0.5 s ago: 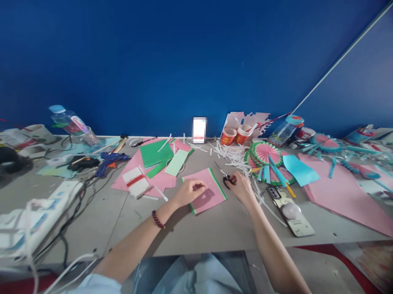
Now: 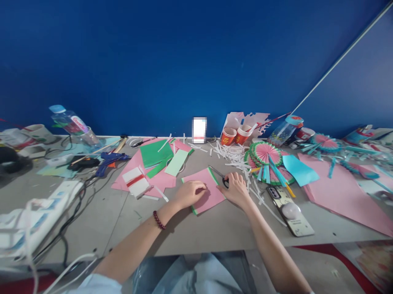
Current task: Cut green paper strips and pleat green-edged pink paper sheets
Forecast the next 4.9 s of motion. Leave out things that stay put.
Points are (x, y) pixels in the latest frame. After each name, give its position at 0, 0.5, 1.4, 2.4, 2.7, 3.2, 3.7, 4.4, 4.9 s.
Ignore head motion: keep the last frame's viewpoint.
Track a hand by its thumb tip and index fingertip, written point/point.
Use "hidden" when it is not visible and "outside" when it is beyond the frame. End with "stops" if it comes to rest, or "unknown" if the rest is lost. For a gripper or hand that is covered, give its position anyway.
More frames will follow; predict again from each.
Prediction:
green-edged pink paper sheet: (204, 190) (204, 194) (205, 201) (205, 201) (205, 201) (210, 204) stops
left hand: (206, 191)/(208, 192) (207, 194)/(209, 195) (202, 191)/(204, 192) (202, 189)/(207, 187) (202, 190)/(203, 188) (210, 206)/(212, 201) (210, 211)/(211, 200) (207, 210)/(207, 198) (206, 210)/(207, 198)
right hand: (219, 185)/(225, 180) (223, 176)/(225, 179) (211, 187)/(211, 192) (211, 187)/(213, 191) (218, 180)/(219, 184) (216, 182)/(215, 185) (219, 180)/(218, 183) (212, 184)/(211, 188) (211, 184)/(210, 188)

